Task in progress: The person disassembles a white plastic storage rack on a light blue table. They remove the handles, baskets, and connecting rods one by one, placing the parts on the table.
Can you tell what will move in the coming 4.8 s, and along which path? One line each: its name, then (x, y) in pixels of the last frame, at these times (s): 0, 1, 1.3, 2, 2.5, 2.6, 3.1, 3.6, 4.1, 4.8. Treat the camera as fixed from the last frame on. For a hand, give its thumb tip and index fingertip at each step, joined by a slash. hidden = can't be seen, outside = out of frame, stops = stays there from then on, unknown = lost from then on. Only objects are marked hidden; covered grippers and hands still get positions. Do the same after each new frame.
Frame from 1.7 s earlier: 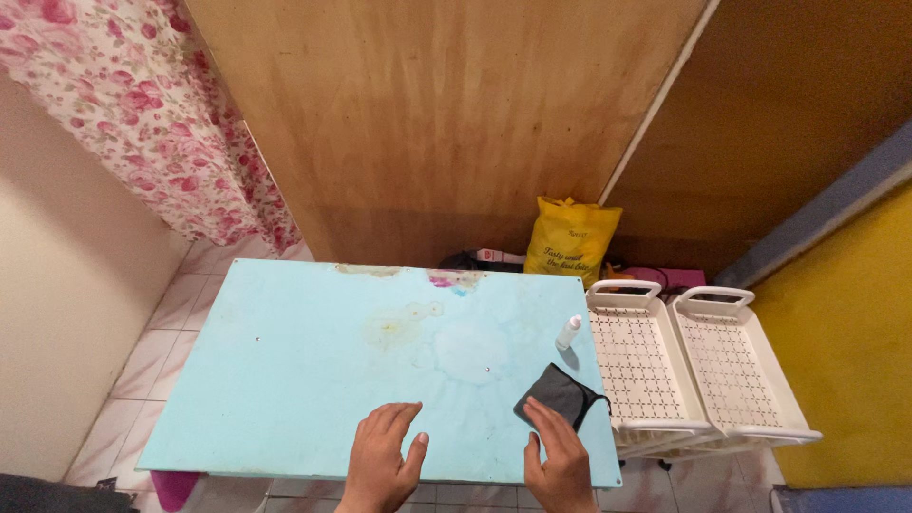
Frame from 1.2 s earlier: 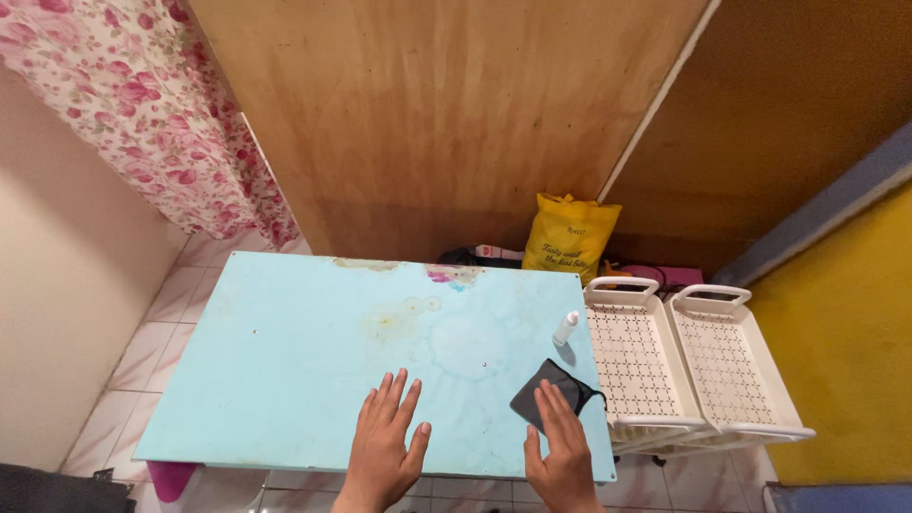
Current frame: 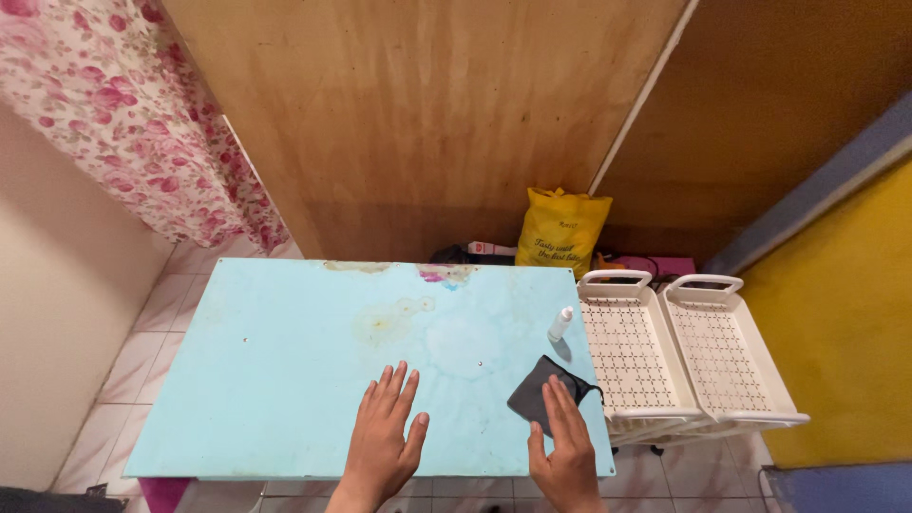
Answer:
small clear spray bottle: (560, 323) (560, 323) (560, 323) (559, 333) (513, 364) (507, 368) (422, 369) (327, 380) (280, 409) (270, 412)
left hand: (422, 414)/(415, 373) (481, 357)/(475, 324) (501, 355)/(494, 326) (528, 362)/(521, 330) (518, 376)/(502, 355) (508, 385)/(495, 360) (425, 381)/(420, 359) (330, 390)/(326, 370) (288, 421)/(286, 398) (325, 387)/(315, 347)
right hand: (537, 425)/(548, 384) (577, 363)/(582, 338) (574, 348)/(577, 327) (561, 331)/(560, 323) (513, 362)/(516, 346) (503, 371)/(504, 355) (428, 375)/(429, 355) (331, 384)/(332, 369) (288, 414)/(285, 399) (365, 371)/(373, 340)

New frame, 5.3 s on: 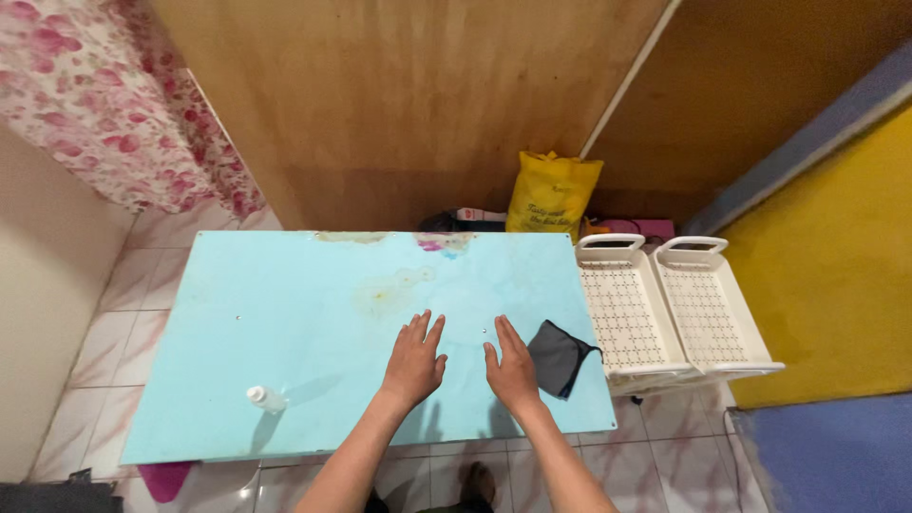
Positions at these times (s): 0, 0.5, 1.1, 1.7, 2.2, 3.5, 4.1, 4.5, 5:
folded gray and blue cloth: (559, 358) (559, 358) (549, 363) (454, 385) (378, 401) (359, 394) (343, 408) stops
left hand: (441, 358)/(440, 317) (513, 371)/(505, 358) (521, 410)/(515, 351) (435, 380)/(440, 372) (356, 421)/(357, 419) (338, 422)/(335, 420) (396, 404)/(382, 361) (484, 380)/(475, 333) (589, 376)/(578, 331)
right hand: (487, 346)/(498, 319) (545, 400)/(548, 377) (543, 384)/(538, 368) (488, 354)/(483, 350) (409, 392)/(405, 354) (389, 432)/(377, 419) (458, 393)/(471, 366) (559, 377)/(579, 350) (651, 376)/(653, 354)

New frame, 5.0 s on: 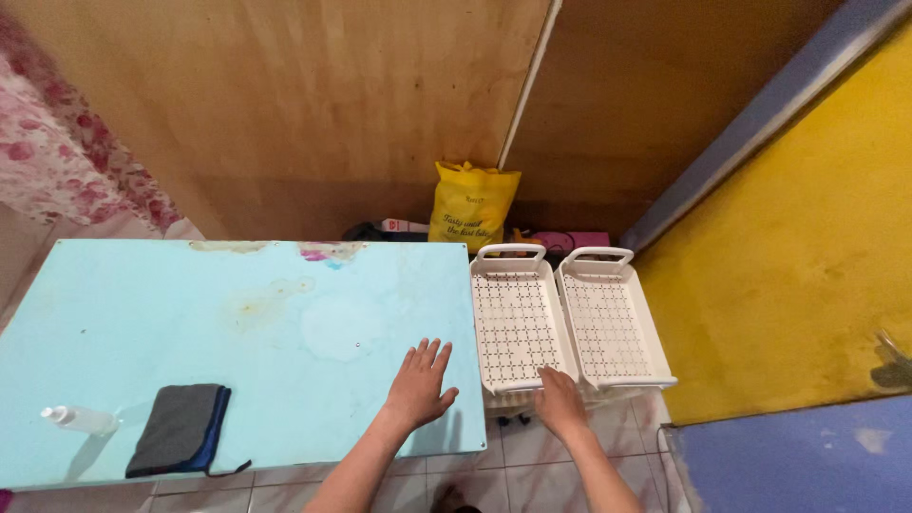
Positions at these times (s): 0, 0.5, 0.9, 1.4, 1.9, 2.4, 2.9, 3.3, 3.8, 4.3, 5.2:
white three-tier plastic rack: (517, 331) (517, 331) (528, 328) (530, 344) (548, 344) (544, 333) (544, 305) (533, 287) (449, 275) (389, 293) (360, 277)
left hand: (453, 391)/(446, 344) (490, 403)/(486, 363) (492, 399)/(489, 361) (499, 411)/(490, 359) (522, 373)/(515, 359) (524, 336)/(516, 320) (516, 324)/(506, 303) (472, 305)/(463, 274) (279, 316)/(277, 300) (225, 363)/(217, 357) (234, 389)/(230, 387)
right hand: (537, 391)/(542, 367) (535, 402)/(545, 388) (525, 392)/(540, 384) (535, 386)/(548, 378) (571, 352)/(587, 331) (565, 416)/(603, 391) (561, 396)/(566, 392) (580, 374)/(594, 367) (502, 347)/(535, 328) (401, 341)/(424, 316) (366, 346)/(365, 328)

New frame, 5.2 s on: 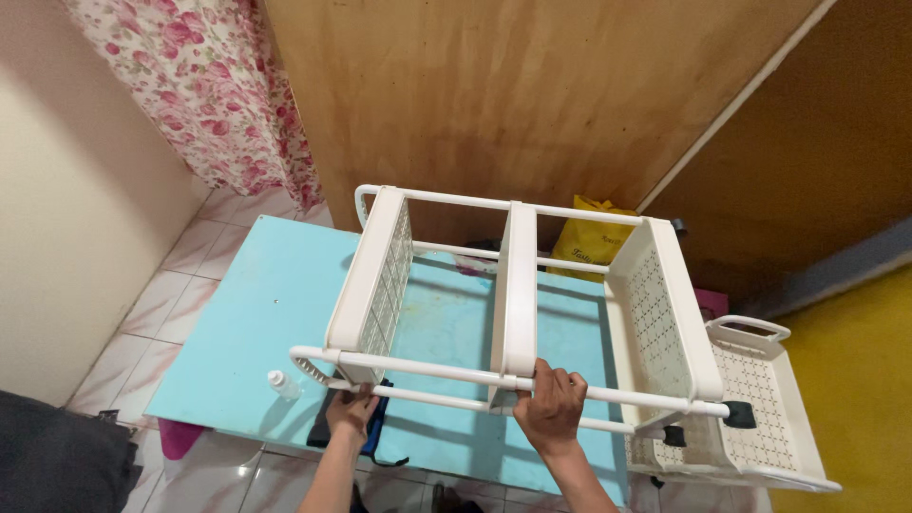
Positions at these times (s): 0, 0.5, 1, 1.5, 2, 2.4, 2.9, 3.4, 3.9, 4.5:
white three-tier plastic rack: (519, 306) (519, 312) (517, 320) (506, 317) (505, 319) (505, 320) (502, 320) (502, 319) (484, 308) (509, 320)
left hand: (369, 380)/(362, 377) (379, 391)/(370, 398) (361, 381)/(341, 356) (353, 386)/(342, 379) (350, 382)/(348, 377) (351, 384)/(349, 374) (353, 385)/(346, 377) (331, 389)/(333, 355) (314, 360)/(301, 345) (383, 220)/(381, 213)
right hand: (527, 380)/(534, 363) (532, 394)/(535, 373) (538, 415)/(545, 397) (508, 420)/(544, 361) (348, 379)/(401, 339) (352, 374)/(403, 337) (350, 375)/(402, 337) (361, 371)/(402, 338) (385, 370)/(399, 356) (408, 223)/(416, 212)

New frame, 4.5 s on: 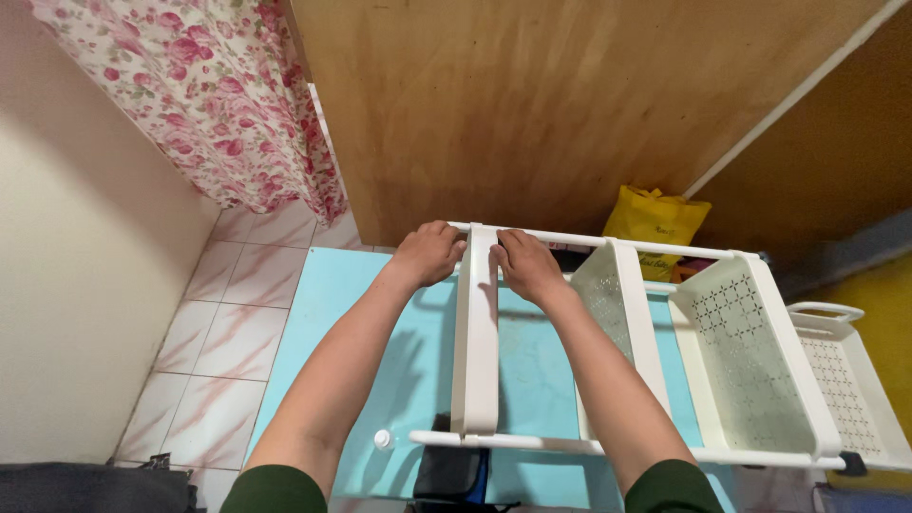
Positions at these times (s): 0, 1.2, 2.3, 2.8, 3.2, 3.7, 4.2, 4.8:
left hand: (462, 246)/(454, 236) (456, 247)/(453, 243) (438, 322)/(432, 277) (467, 431)/(474, 370) (490, 436)/(497, 383) (483, 431)/(500, 386) (481, 434)/(501, 388) (482, 436)/(500, 398)
right hand: (495, 249)/(498, 234) (461, 247)/(468, 240) (488, 305)/(505, 266) (487, 414)/(499, 364) (489, 426)/(505, 390) (483, 424)/(504, 403) (481, 425)/(506, 391) (488, 435)/(504, 417)

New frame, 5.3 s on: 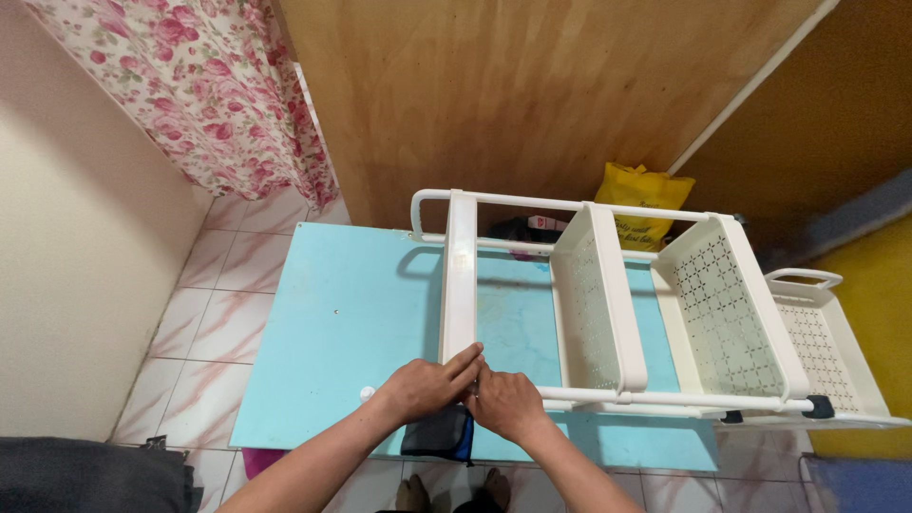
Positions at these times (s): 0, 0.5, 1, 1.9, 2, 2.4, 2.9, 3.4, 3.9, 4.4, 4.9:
white three-tier plastic rack: (597, 306) (597, 304) (588, 297) (579, 280) (578, 281) (582, 282) (579, 281) (598, 300) stops
left hand: (453, 388)/(474, 359) (449, 406)/(475, 357) (472, 244)/(464, 213) (458, 211)/(455, 219) (457, 211)/(456, 219) (459, 201)/(454, 208) (469, 339)/(467, 303) (462, 338)/(441, 311) (461, 334)/(444, 308) (461, 336)/(443, 309) (480, 395)/(476, 371)
right hand: (462, 392)/(484, 368) (464, 396)/(480, 374) (491, 269)/(498, 233) (460, 234)/(465, 222) (461, 235)/(467, 223) (461, 233)/(469, 207) (476, 353)/(475, 316) (473, 379)/(489, 375) (472, 393)/(487, 375) (467, 396)/(491, 378) (487, 401)/(496, 395)

